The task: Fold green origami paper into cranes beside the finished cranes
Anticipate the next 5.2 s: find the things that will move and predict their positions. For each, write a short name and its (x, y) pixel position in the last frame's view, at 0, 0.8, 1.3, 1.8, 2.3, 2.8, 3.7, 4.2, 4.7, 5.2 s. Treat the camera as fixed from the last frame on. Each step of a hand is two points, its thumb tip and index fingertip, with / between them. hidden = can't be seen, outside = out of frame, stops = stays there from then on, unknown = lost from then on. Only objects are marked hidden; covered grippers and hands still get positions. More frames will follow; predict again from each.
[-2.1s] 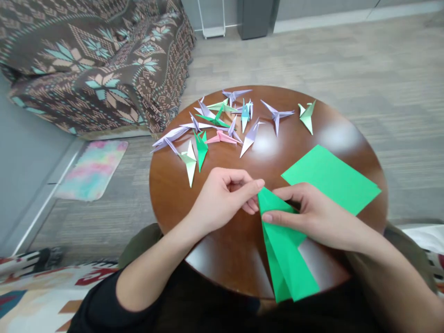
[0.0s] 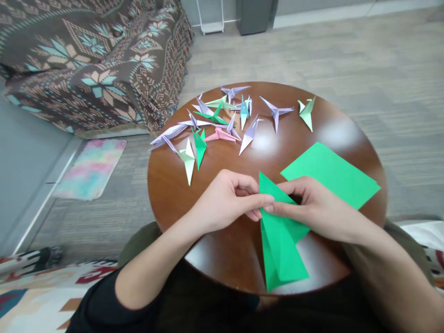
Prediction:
creased green origami paper: (280, 235) (280, 234) (282, 243) (281, 239) (282, 239) (283, 241) (282, 246) (283, 243) (276, 232) (271, 230)
left hand: (286, 206)/(268, 207) (283, 202)/(264, 210) (270, 181)/(258, 187) (273, 193)/(260, 189) (279, 205)/(261, 203) (267, 185)/(258, 185) (276, 195)/(259, 198) (283, 198)/(262, 202) (275, 208)/(263, 205) (263, 212)/(260, 213)
right hand: (260, 212)/(261, 220) (262, 212)/(265, 221) (261, 225)/(279, 230) (261, 220)/(269, 225) (261, 216)/(269, 223) (261, 217)/(275, 224) (260, 215)/(272, 225) (261, 206)/(277, 214) (264, 208)/(278, 219) (264, 211)/(271, 222)

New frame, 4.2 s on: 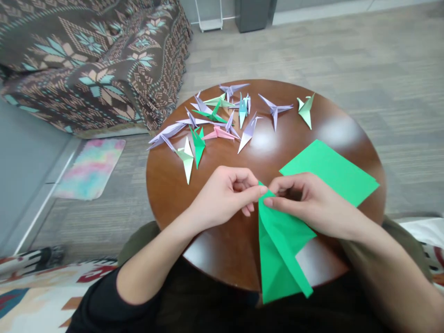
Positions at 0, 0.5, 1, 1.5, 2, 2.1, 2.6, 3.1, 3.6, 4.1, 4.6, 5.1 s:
creased green origami paper: (281, 240) (274, 230) (269, 228) (275, 233) (283, 243) (276, 237) (266, 231) (263, 219) (295, 151) (246, 183) (242, 181) (246, 185)
left hand: (281, 196)/(260, 200) (273, 206)/(261, 203) (262, 210)/(258, 211) (249, 202)/(248, 204) (221, 194)/(222, 196) (226, 186)/(225, 190) (265, 203)/(256, 211) (257, 192)/(250, 200) (260, 188)/(271, 175) (250, 174)/(262, 166) (241, 168)/(252, 164) (243, 165)/(243, 160)
right hand: (259, 204)/(275, 212) (263, 206)/(276, 217) (263, 209)/(269, 220) (262, 218)/(283, 225) (266, 226)/(288, 231) (265, 221)/(288, 228) (269, 209)/(268, 216) (267, 208)/(271, 215) (314, 171)/(314, 173) (261, 206)/(244, 204) (256, 199)/(255, 207) (267, 186)/(271, 197)

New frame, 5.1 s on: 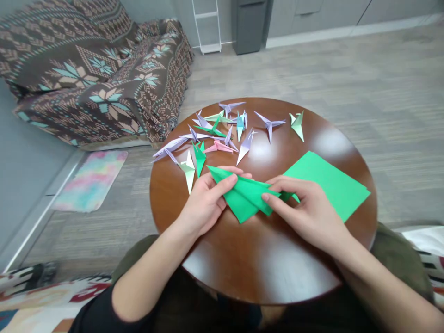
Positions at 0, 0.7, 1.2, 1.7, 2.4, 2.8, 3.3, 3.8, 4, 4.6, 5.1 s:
creased green origami paper: (244, 195) (256, 204) (259, 210) (266, 233) (280, 246) (279, 244) (273, 237) (271, 236) (270, 234) (274, 236) (278, 233)
left hand: (241, 177)/(241, 173) (231, 170)/(230, 168) (237, 192)/(234, 185) (235, 220)/(232, 216) (246, 236)/(243, 236) (246, 231)/(241, 230) (253, 222)/(248, 205) (252, 216)/(246, 210) (251, 216)/(245, 211) (251, 216)/(246, 213) (229, 206)/(228, 209)
right hand: (264, 196)/(268, 207) (267, 199)/(280, 210) (266, 208)/(273, 214) (264, 223)/(270, 229) (278, 236)/(283, 240) (275, 232)/(289, 244) (278, 225)/(291, 235) (275, 222)/(284, 229) (273, 220)/(282, 225) (272, 225)/(285, 220) (278, 225)/(292, 220)

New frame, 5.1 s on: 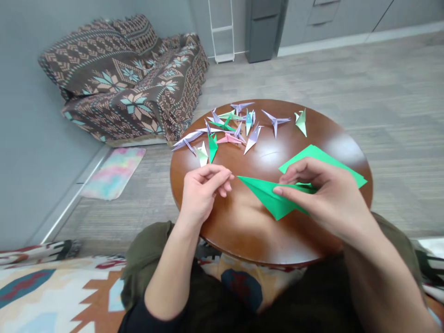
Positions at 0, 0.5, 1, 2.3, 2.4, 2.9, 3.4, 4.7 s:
creased green origami paper: (273, 196) (269, 201) (265, 201) (265, 205) (265, 203) (265, 203) (266, 213) (268, 197)
left hand: (235, 173)/(234, 177) (249, 184)/(245, 186) (267, 197)/(251, 202) (272, 204)/(253, 210) (273, 203)/(254, 208) (275, 206)/(259, 206) (252, 201)/(246, 201) (256, 186)/(253, 185)
right hand: (273, 189)/(284, 185) (269, 192)/(278, 187) (265, 193)/(276, 188) (263, 196)/(271, 196) (264, 197)/(270, 196) (263, 202)/(267, 196) (265, 210)/(268, 208) (261, 201)/(259, 192)

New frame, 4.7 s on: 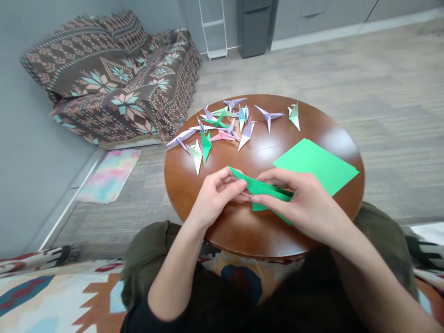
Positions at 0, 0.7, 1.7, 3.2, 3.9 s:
creased green origami paper: (261, 192) (244, 178) (239, 173) (234, 171) (238, 173)
left hand: (248, 183)/(246, 181) (218, 166)/(213, 161) (231, 172)/(225, 163) (226, 169)/(216, 162) (239, 179)/(223, 150)
right hand: (254, 197)/(252, 188) (262, 184)/(266, 168) (261, 171)/(272, 167) (252, 192)/(255, 175) (255, 185)/(255, 168)

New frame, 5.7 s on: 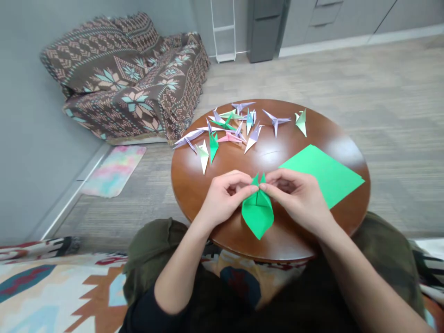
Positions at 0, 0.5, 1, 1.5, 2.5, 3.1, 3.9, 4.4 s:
creased green origami paper: (258, 208) (254, 209) (251, 201) (266, 190) (256, 179) (251, 184) (266, 186) (257, 173)
left hand: (261, 189)/(259, 190) (256, 184)/(253, 187) (253, 184)/(254, 183) (259, 202)/(266, 172) (258, 189)/(247, 159) (256, 186)/(248, 180) (260, 196)/(258, 187) (257, 185)/(252, 179)
right hand: (258, 187)/(262, 189) (256, 190)/(260, 184) (250, 193)/(251, 182) (267, 176)/(270, 176) (261, 181)/(262, 176) (260, 185)/(259, 183) (263, 178)/(274, 169) (259, 186)/(257, 181)

